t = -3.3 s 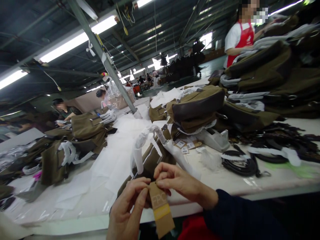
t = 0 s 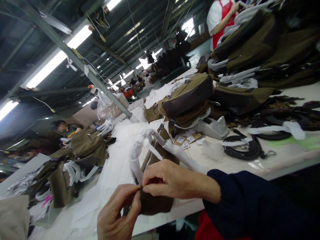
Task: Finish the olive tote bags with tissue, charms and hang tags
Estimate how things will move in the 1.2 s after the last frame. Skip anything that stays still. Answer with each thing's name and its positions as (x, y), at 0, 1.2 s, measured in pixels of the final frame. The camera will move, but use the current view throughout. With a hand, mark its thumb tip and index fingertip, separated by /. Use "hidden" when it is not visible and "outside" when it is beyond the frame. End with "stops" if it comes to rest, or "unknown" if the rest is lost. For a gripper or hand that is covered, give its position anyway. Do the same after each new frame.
left hand: (141, 195)/(140, 191) (140, 196)/(148, 187)

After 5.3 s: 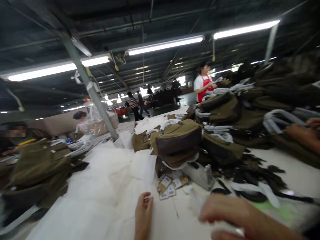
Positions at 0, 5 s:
right hand: (210, 232)/(201, 221) outside

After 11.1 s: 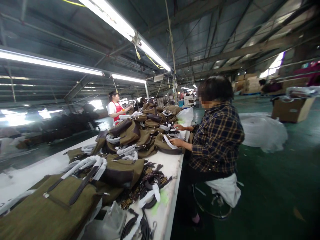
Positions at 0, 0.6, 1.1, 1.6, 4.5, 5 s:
right hand: (161, 161)/(171, 171) (122, 218)/outside outside outside unknown

